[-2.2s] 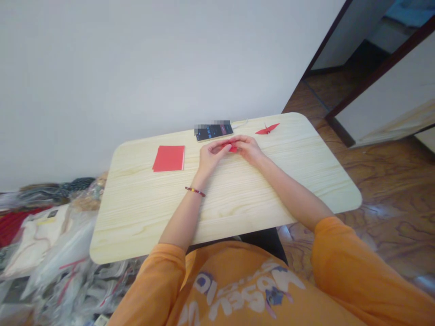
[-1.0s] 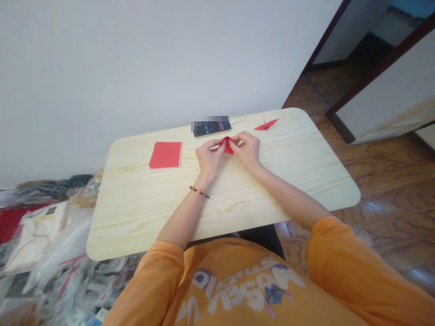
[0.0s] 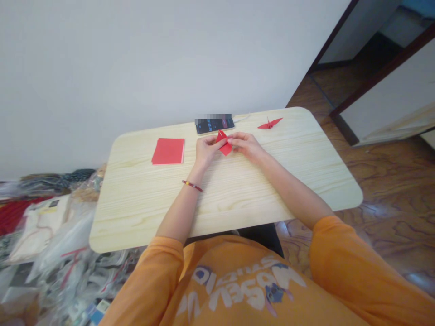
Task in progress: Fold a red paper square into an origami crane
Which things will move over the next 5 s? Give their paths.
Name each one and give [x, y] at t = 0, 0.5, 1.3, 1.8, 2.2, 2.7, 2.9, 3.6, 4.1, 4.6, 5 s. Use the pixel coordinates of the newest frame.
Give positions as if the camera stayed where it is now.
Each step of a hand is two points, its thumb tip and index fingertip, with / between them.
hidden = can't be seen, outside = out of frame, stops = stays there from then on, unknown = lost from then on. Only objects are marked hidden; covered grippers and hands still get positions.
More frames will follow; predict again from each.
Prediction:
partly folded red origami paper: [224, 143] [225, 145] [226, 147] [226, 150] stops
right hand: [227, 140]/[228, 139] [227, 142]/[229, 143] [227, 145]/[228, 145] [226, 146]/[229, 147] [226, 147]/[228, 147] [226, 148]/[227, 147] stops

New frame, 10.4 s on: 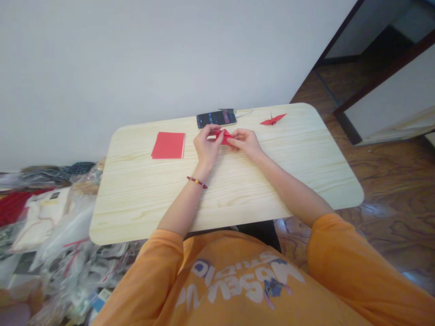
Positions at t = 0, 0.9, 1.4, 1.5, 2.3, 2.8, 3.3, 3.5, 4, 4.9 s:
partly folded red origami paper: [225, 138] [235, 136] [236, 135] [236, 135] [234, 136] [234, 136] [234, 137] stops
left hand: [223, 131]/[221, 128] [233, 136]/[229, 128] [233, 140]/[231, 131] [233, 141]/[231, 131] [232, 137]/[230, 134] [230, 134]/[228, 136] [232, 136]/[228, 138] [233, 136]/[228, 136] [233, 138]/[232, 137] [235, 139]/[232, 141]
right hand: [224, 139]/[230, 140] [233, 134]/[234, 133] [235, 134]/[233, 133] [235, 134]/[234, 133] [233, 134]/[233, 135] [232, 135]/[233, 133] [232, 135]/[231, 132] [232, 134]/[230, 132] [233, 130]/[232, 132] [234, 128]/[230, 133]

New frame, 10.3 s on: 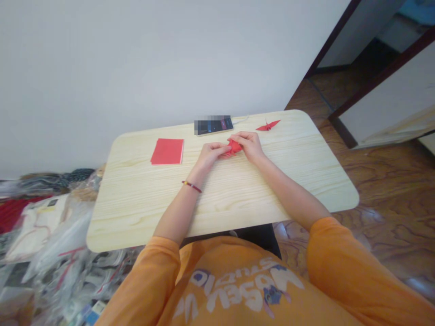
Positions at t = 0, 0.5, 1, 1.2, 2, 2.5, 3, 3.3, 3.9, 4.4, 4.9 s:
partly folded red origami paper: [232, 148] [231, 148] [232, 146] [232, 147] [232, 147] [230, 147] [231, 145] [231, 145] [225, 141] [228, 143] [227, 144]
left hand: [234, 147]/[230, 149] [233, 145]/[230, 149] [231, 145]/[228, 148] [231, 145]/[228, 148] [231, 145]/[228, 147] [229, 143]/[227, 144] [228, 145]/[227, 143] [227, 146]/[228, 142] [226, 139]/[217, 130] [228, 140]/[224, 138] [225, 141]/[222, 139]

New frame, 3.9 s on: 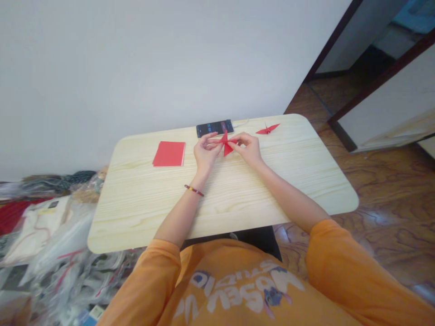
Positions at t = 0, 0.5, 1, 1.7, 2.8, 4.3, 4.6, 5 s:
left hand: [226, 142]/[218, 134] [229, 143]/[224, 141] [226, 144]/[223, 142] [229, 143]/[223, 138] [230, 144]/[226, 137] [227, 141]/[224, 141] stops
right hand: [227, 142]/[228, 142] [230, 144]/[228, 145] [228, 145]/[226, 146] [228, 142]/[228, 144] [228, 142]/[227, 132] [231, 140]/[231, 135] [229, 138]/[227, 136] [230, 140]/[228, 139]

